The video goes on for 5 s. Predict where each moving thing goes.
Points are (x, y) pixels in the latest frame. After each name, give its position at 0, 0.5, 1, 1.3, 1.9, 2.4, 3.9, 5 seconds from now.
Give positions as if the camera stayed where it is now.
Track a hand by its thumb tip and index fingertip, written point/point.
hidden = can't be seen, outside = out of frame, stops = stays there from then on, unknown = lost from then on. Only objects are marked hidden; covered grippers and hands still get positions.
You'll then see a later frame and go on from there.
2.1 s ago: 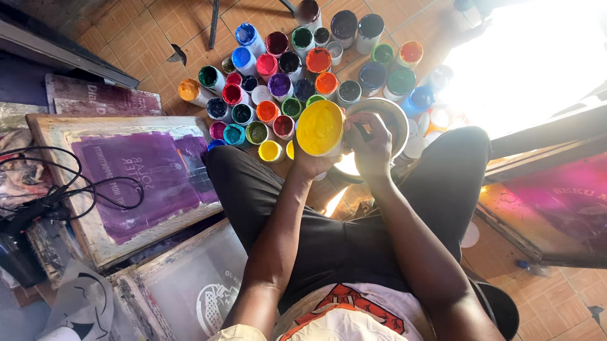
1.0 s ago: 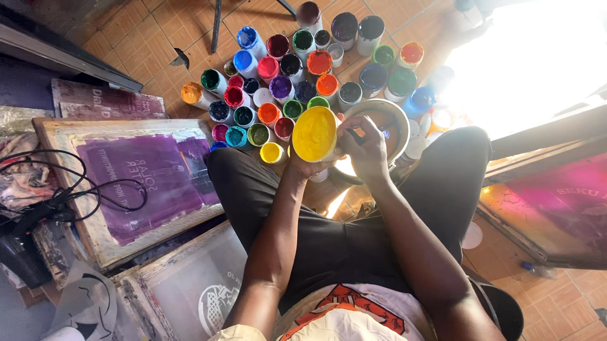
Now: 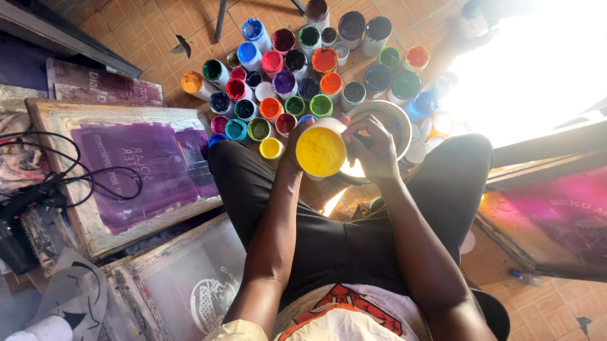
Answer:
white jar of yellow ink: (321, 150) (326, 158) (340, 134) (339, 120) (339, 127) (335, 127) (342, 122) (340, 123)
small dark scouring sponge: (362, 141) (365, 147) (378, 130) (391, 109) (376, 160) hidden hidden hidden
left hand: (325, 121)/(342, 129) (329, 125)/(339, 133) (319, 109)/(338, 109) (315, 115)/(329, 113) (313, 119)/(329, 117) (309, 117)/(324, 115) (316, 110)/(332, 105) (315, 110)/(329, 107)
right hand: (346, 135)/(345, 134) (350, 142)/(349, 141) (376, 115)/(378, 106) (392, 109)/(396, 96) (374, 156)/(371, 151) (372, 147)/(378, 156) (371, 135)/(367, 142) (372, 147)/(369, 150)

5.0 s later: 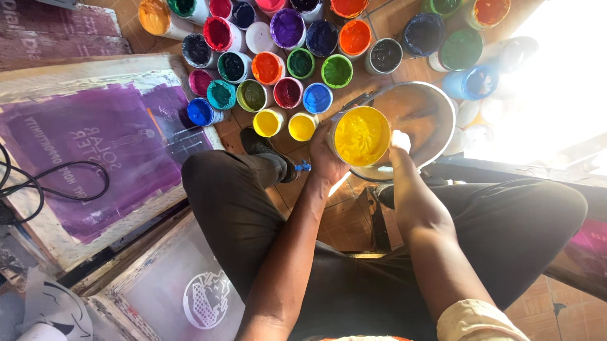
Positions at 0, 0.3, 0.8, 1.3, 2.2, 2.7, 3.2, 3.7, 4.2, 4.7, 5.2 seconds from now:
white jar of yellow ink: (361, 136) (359, 137) (367, 133) (384, 134) (393, 147) (393, 151) (386, 185) (385, 183) (373, 168) (380, 149) (361, 139)
small dark scouring sponge: hidden hidden hidden hidden (430, 155) (421, 167) (403, 164) (386, 162) (371, 160) (363, 162) hidden
left hand: (328, 114)/(348, 108) (328, 116)/(349, 110) (331, 118)/(354, 113) (367, 134)/(367, 117) (361, 120)/(392, 128) (370, 132)/(396, 144) (387, 162)/(392, 175) (385, 166)/(381, 177) (387, 158)/(374, 139) (375, 163)/(380, 139) (349, 124)/(376, 134)
right hand: (392, 123)/(387, 125) (393, 123)/(387, 124) (395, 117)/(386, 120) (392, 130)/(390, 125) (440, 148)/(442, 138) (418, 164)/(417, 161) (414, 176)/(410, 171) (404, 174)/(398, 160) (380, 178)/(373, 157) (380, 187)/(371, 168) (449, 172)/(457, 166)

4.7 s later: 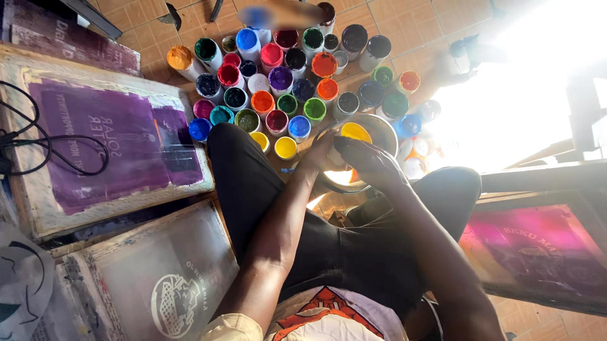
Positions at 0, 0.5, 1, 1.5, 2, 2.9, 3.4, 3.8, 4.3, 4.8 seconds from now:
white jar of yellow ink: (353, 137) (342, 120) (351, 124) (353, 131) (350, 133) (341, 129) (343, 129) (349, 123) (349, 124) (350, 129)
small dark scouring sponge: (341, 144) hidden hidden hidden hidden hidden hidden (351, 149) (354, 151) (356, 153)
left hand: (350, 144)/(352, 133) (334, 108)/(352, 116) (343, 103)/(364, 118) (345, 110)/(360, 126) (341, 120)/(353, 132) (328, 111)/(348, 125) (329, 114)/(351, 125) (322, 116)/(345, 120) (327, 112)/(350, 123) (332, 111)/(355, 130)
right hand: (354, 164)/(347, 149) (400, 139)/(405, 132) (381, 134)/(388, 127) (373, 141)/(374, 128) (360, 152)/(369, 139) (388, 135)/(385, 140) (364, 134)/(374, 128) (352, 143)/(360, 139) (358, 144)/(362, 137) (372, 137)/(377, 135)

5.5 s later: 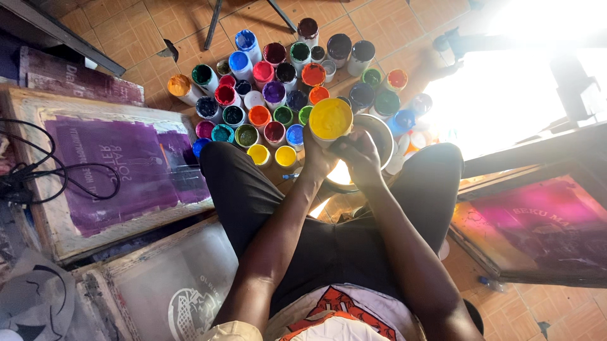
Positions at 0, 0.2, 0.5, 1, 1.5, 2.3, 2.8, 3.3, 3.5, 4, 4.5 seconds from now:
small dark scouring sponge: (340, 147) (352, 143) (354, 139) (353, 142) (368, 133) (356, 140) (342, 152) (355, 144) (344, 150) (347, 146) (359, 142)
right hand: (337, 143)/(349, 137) (356, 140)/(365, 128) (362, 132)/(366, 123) (356, 134)/(360, 128) (373, 120)/(377, 119) (356, 129)/(358, 125) (347, 143)/(349, 141) (353, 136)/(357, 134) (343, 145)/(346, 141) (348, 139)/(352, 135) (359, 137)/(364, 132)

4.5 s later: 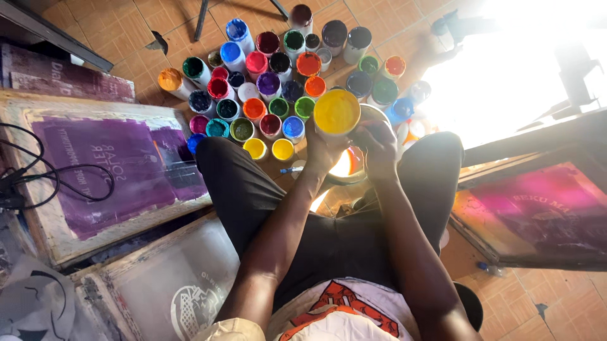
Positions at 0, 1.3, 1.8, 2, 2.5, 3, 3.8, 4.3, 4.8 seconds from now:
small dark scouring sponge: (358, 135) (367, 136) (350, 142) (349, 143) (355, 141) (346, 148) (346, 143) (343, 148) (336, 148)
left hand: (314, 111)/(336, 115) (313, 114)/(327, 119) (317, 109)/(333, 118) (319, 111)/(333, 119) (319, 113)/(342, 115) (322, 112)/(340, 119) (333, 112)/(340, 120) (319, 112)/(338, 113) (309, 108)/(324, 107)
right hand: (358, 130)/(362, 125) (358, 124)/(365, 120) (345, 138)/(352, 132) (347, 136)/(354, 134) (356, 134)/(359, 135) (346, 140)/(356, 142) (347, 134)/(354, 134) (344, 142)/(352, 142) (337, 138)/(342, 137)

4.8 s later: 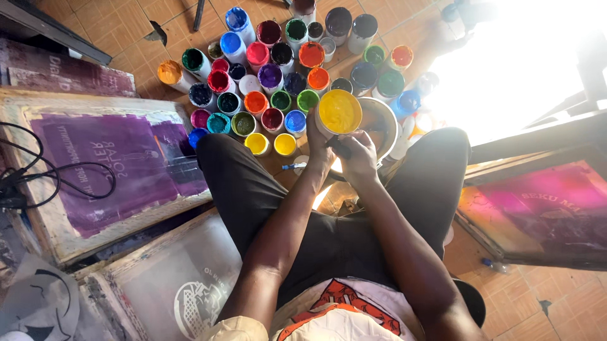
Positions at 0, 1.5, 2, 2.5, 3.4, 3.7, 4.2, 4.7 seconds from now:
white jar of yellow ink: (339, 113) (345, 131) (332, 153) (283, 149) (282, 185) (278, 179) (277, 176) (262, 166)
small dark scouring sponge: (338, 146) hidden hidden hidden (278, 193) (263, 187) (254, 185) (260, 182)
left hand: (311, 105)/(326, 103) (308, 110)/(325, 107) (310, 126)/(327, 129) (245, 146)/(262, 142) (237, 177)/(247, 182) (225, 172)/(239, 178) (228, 169)/(240, 174) (213, 154)/(214, 156)
right hand: (339, 136)/(345, 135) (363, 121)/(368, 110) (340, 123)/(339, 111) (295, 137)/(288, 121) (268, 169)/(267, 174) (252, 160)/(251, 171) (246, 171)/(251, 165) (253, 164)/(256, 164)

